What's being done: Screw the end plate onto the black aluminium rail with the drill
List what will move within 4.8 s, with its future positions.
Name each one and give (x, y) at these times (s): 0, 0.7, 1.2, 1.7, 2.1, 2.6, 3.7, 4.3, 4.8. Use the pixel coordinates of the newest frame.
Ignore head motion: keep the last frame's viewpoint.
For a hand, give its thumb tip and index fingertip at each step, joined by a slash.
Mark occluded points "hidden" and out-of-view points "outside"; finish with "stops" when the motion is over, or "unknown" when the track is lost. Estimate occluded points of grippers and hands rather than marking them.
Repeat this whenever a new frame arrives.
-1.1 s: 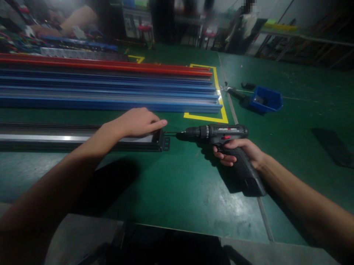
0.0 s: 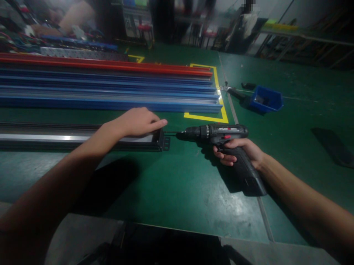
black aluminium rail: (77, 138) (77, 138) (75, 138) (77, 137) (77, 137) (78, 137) (62, 137) (29, 135) (22, 135)

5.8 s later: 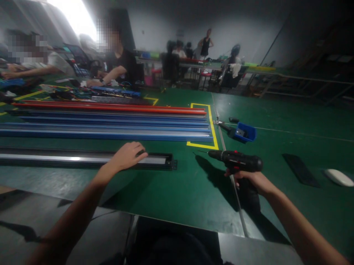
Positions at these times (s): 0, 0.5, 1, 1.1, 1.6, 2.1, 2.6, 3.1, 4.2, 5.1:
black cordless drill: (239, 164) (241, 173) (244, 177) (244, 177) (245, 175) stops
black aluminium rail: (86, 159) (84, 160) (80, 159) (79, 159) (84, 159) (87, 158) (87, 158) (89, 159) (122, 160) (116, 159)
left hand: (147, 154)/(145, 153) (134, 156)/(133, 154) (134, 155)/(131, 153) (133, 155)/(131, 153) (133, 155)/(130, 153) (133, 155)/(130, 155) (134, 155)/(130, 154) (141, 156)/(136, 156) (178, 159)/(169, 159) (130, 156)/(127, 151)
right hand: (234, 175)/(229, 171) (244, 181)/(239, 169) (248, 179)/(244, 174) (250, 177)/(245, 173) (250, 176)/(245, 174) (251, 183)/(243, 172) (255, 174)/(249, 161) (242, 170)/(238, 159) (208, 167)/(210, 167) (211, 162)/(211, 165)

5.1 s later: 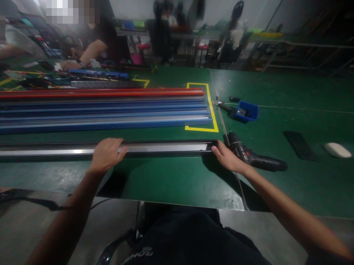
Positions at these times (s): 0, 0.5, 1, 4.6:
black aluminium rail: (108, 150) (106, 154) (101, 153) (119, 153)
blue aluminium rail: (105, 124) (105, 124) (105, 124) (112, 129)

